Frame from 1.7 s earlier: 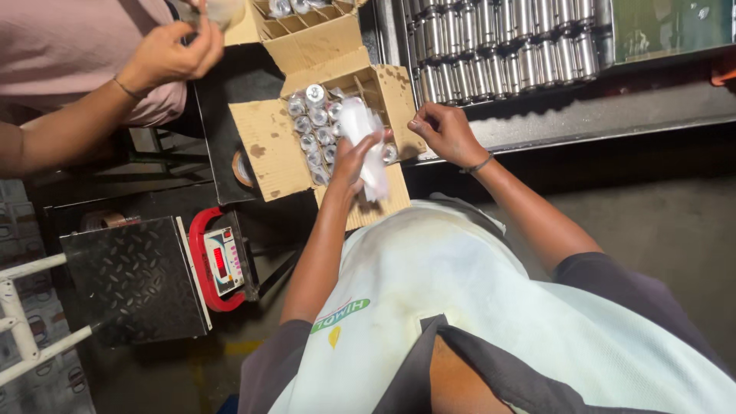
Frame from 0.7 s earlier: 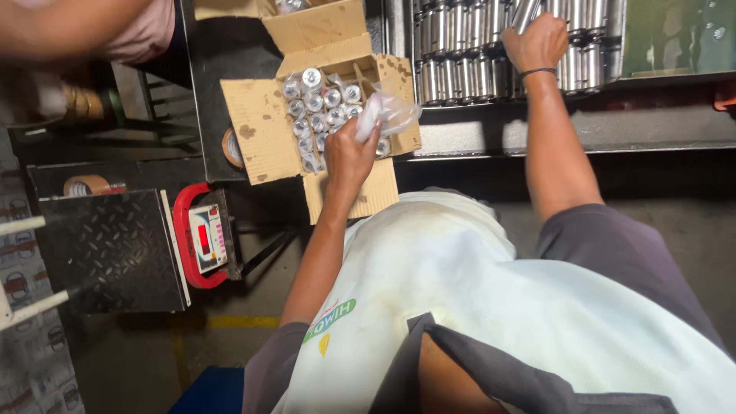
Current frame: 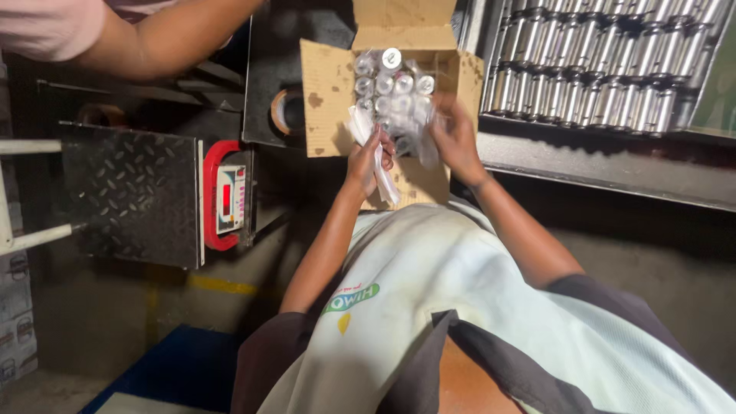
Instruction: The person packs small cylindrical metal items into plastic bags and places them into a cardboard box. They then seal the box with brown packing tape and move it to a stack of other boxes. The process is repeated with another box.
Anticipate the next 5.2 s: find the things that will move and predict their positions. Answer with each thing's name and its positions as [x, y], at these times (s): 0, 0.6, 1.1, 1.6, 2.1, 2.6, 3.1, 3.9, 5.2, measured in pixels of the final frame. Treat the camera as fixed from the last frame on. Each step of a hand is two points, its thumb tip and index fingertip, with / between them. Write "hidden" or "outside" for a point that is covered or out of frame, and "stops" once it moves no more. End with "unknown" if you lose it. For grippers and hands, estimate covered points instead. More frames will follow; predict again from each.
bundle of plastic bags: [373, 155] [358, 150] [374, 157] [416, 104] [402, 118] [402, 117] [373, 132] [411, 154] [395, 128]
shiny metal cylinder: [428, 129] [405, 74] [412, 60] hidden hidden hidden hidden hidden hidden
shiny metal cylinder: hidden hidden hidden hidden [514, 47] [438, 144] [421, 144] [430, 67] [430, 67]
clear plastic bag: [423, 132] [400, 71] [412, 63] hidden hidden hidden hidden hidden hidden
clear plastic bag: hidden hidden hidden [441, 145] [430, 118] [419, 164] [423, 148] [430, 67] hidden
clear plastic bag: hidden hidden hidden hidden hidden hidden hidden [442, 121] [459, 96]
left hand: [378, 126]/[384, 137] [374, 130]/[377, 139] [384, 134]/[391, 132] [427, 125]/[423, 122] [414, 119]/[401, 126] [425, 124]/[428, 123] [393, 116]/[395, 122] [418, 128]/[422, 119] [417, 124]/[407, 124]
right hand: [426, 118]/[427, 99] [409, 72]/[411, 45] [416, 65]/[427, 52] [457, 136]/[462, 125] [503, 44]/[517, 60] [440, 137]/[433, 126] [432, 139]/[429, 120] [457, 117]/[456, 120] [458, 110]/[469, 98]

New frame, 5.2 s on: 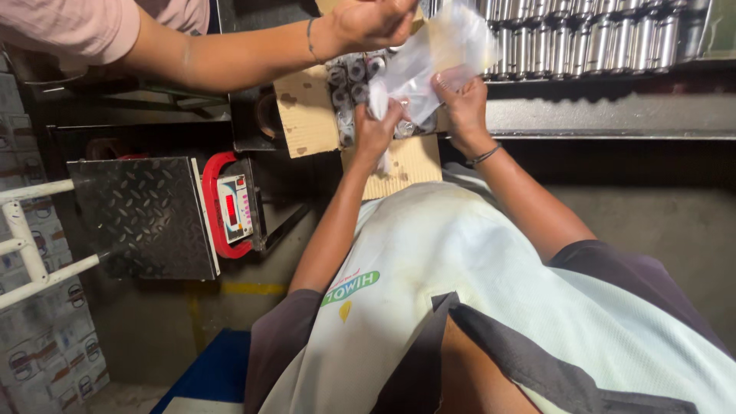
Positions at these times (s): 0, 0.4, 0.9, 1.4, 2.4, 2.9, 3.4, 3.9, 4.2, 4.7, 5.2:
bundle of plastic bags: [378, 109] [381, 118] [418, 107] [396, 130] [397, 152] [398, 136] [351, 165] [369, 154] [461, 133] [364, 162] [390, 148]
shiny metal cylinder: hidden hidden [470, 108] [410, 153] [408, 168] [401, 163] [435, 114] [433, 109] [430, 102] [437, 120] hidden
clear plastic bag: [437, 63] [412, 103] [435, 98] [408, 167] [403, 178] [401, 170] [421, 116] [433, 112] [430, 102] [436, 115] hidden
left hand: [399, 101]/[391, 103] [396, 113]/[391, 119] [432, 107]/[431, 97] [406, 129]/[398, 121] [408, 158]/[404, 144] [411, 146]/[406, 147] [363, 140]/[364, 137] [374, 134]/[379, 128] [486, 143]/[490, 137] [365, 135]/[367, 132] [399, 141]/[409, 130]
right hand: [437, 78]/[447, 64] [474, 115]/[505, 76] [491, 111]/[484, 115] [414, 143]/[407, 126] [414, 176]/[408, 162] [414, 147]/[418, 141] [429, 126]/[431, 102] [438, 116]/[427, 76] [442, 114]/[420, 82] [433, 105]/[432, 78] [414, 102]/[418, 83]

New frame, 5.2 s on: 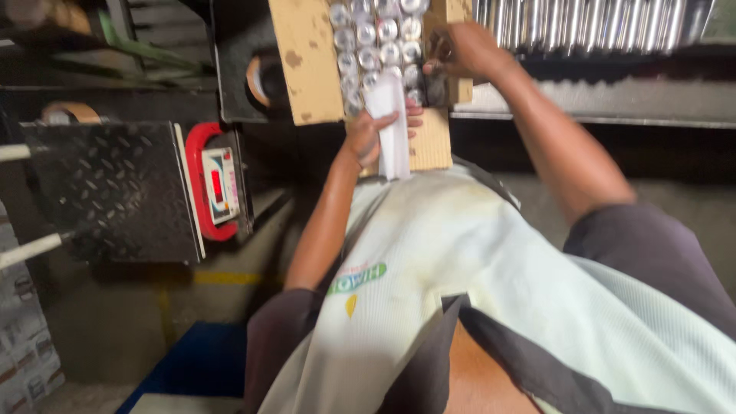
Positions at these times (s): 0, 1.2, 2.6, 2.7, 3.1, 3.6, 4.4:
bundle of plastic bags: [390, 122] [428, 75] [383, 119] [382, 113] [401, 96] [424, 94] [399, 67]
shiny metal cylinder: hidden [479, 96] [433, 52] [433, 53] hidden hidden hidden
left hand: [400, 114]/[409, 103] [440, 85]/[431, 88] [389, 97]/[395, 91] [391, 96]/[398, 87] [410, 76]/[419, 63] [425, 75]/[431, 60] [411, 70]/[399, 75]
right hand: [418, 73]/[422, 53] [449, 113]/[462, 87] [445, 29]/[437, 20] [439, 61]/[425, 47] [431, 76]/[437, 74] [454, 73]/[459, 80] [525, 37]/[544, 44]

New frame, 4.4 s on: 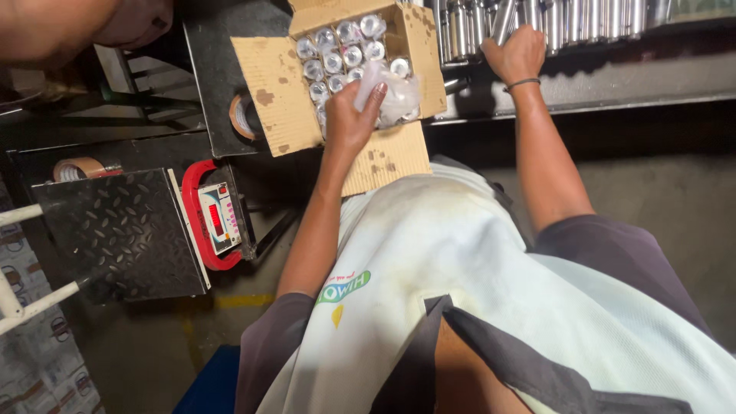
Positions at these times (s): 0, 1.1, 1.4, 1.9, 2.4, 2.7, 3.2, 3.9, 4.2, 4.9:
cardboard box with stained flaps: [351, 78] [351, 78] [351, 78] [351, 78] [351, 78] [351, 78] [351, 78] [359, 108] [344, 122] [349, 123]
bundle of plastic bags: [368, 86] [358, 129] [381, 117] [396, 69] [366, 77] [390, 83] [340, 134] [307, 156] [262, 112] [305, 146]
shiny metal cylinder: [503, 21] [396, 44] [395, 45] [395, 45] [395, 45] [395, 45] [395, 45] hidden hidden hidden
shiny metal cylinder: hidden hidden hidden hidden outside [414, 93] [407, 2] hidden hidden hidden
clear plastic bag: [399, 99] [396, 44] [395, 45] [395, 45] [395, 45] [395, 45] [395, 45] hidden hidden hidden
clear plastic bag: hidden hidden [400, 92] [414, 105] [401, 72] [403, 82] [402, 0] hidden hidden hidden
left hand: [379, 89]/[370, 94] [367, 108]/[370, 101] [379, 91]/[382, 74] [412, 86]/[408, 87] [376, 78]/[368, 72] [407, 80]/[409, 71] [349, 138]/[349, 139] [320, 147]/[303, 142] [299, 130]/[228, 97] [337, 130]/[326, 101]
right hand: [495, 37]/[515, 41] [383, 61]/[376, 38] [401, 83]/[408, 86] [434, 93]/[442, 82] outside/[514, 3] [430, 85]/[423, 68] [418, 14]/[423, 6] [403, 153]/[411, 146] unknown

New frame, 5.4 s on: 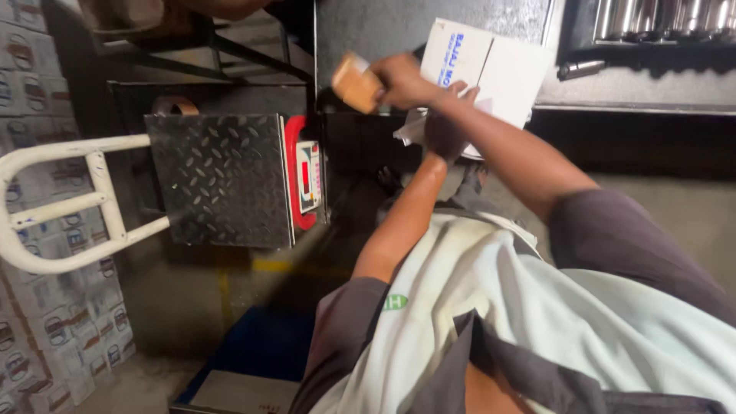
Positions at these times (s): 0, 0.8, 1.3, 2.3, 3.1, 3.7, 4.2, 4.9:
cardboard box with stained flaps: [483, 83] [476, 100] [469, 104] [484, 87] [472, 122] [245, 151] [220, 142] [550, 378]
bundle of plastic bags: [416, 127] [431, 135] [431, 206] [372, 199] [418, 185] [290, 232] [191, 190] [587, 334]
brown packing tape roll: [358, 83] [482, 107] [444, 196] [422, 164] [343, 84] [343, 84] hidden hidden
left hand: [478, 113]/[475, 83] [492, 129]/[462, 109] [464, 193]/[441, 173] [384, 194]/[379, 189] [428, 193]/[430, 191] [286, 224]/[282, 224] [209, 197]/[188, 199] [576, 344]/[561, 335]
right hand: [382, 95]/[379, 80] [489, 19]/[491, 17] [426, 54]/[451, 45] [410, 160]/[413, 158] [504, 35]/[482, 43] [270, 113]/[278, 109] [184, 103]/[194, 112] outside/[516, 404]

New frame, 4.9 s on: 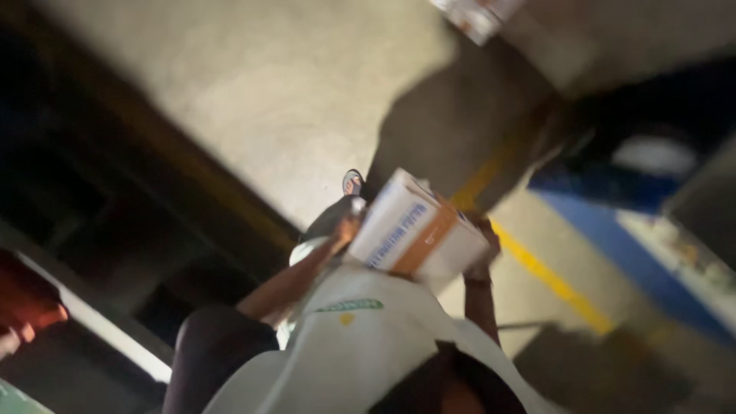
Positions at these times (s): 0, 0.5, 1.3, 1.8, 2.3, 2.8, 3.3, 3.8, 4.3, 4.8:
cardboard box with stained flaps: [416, 233] outside outside outside outside hidden hidden hidden hidden hidden
bundle of plastic bags: [357, 207] [227, 24] hidden hidden outside outside outside [449, 159] outside outside
left hand: [372, 211]/[379, 213] [230, 3]/[244, 6] outside outside outside outside [372, 30]/[395, 30] [433, 187]/[436, 183] outside outside
right hand: [486, 231]/[470, 221] outside outside outside outside outside [200, 88]/[209, 94] [342, 282]/[341, 276] outside outside

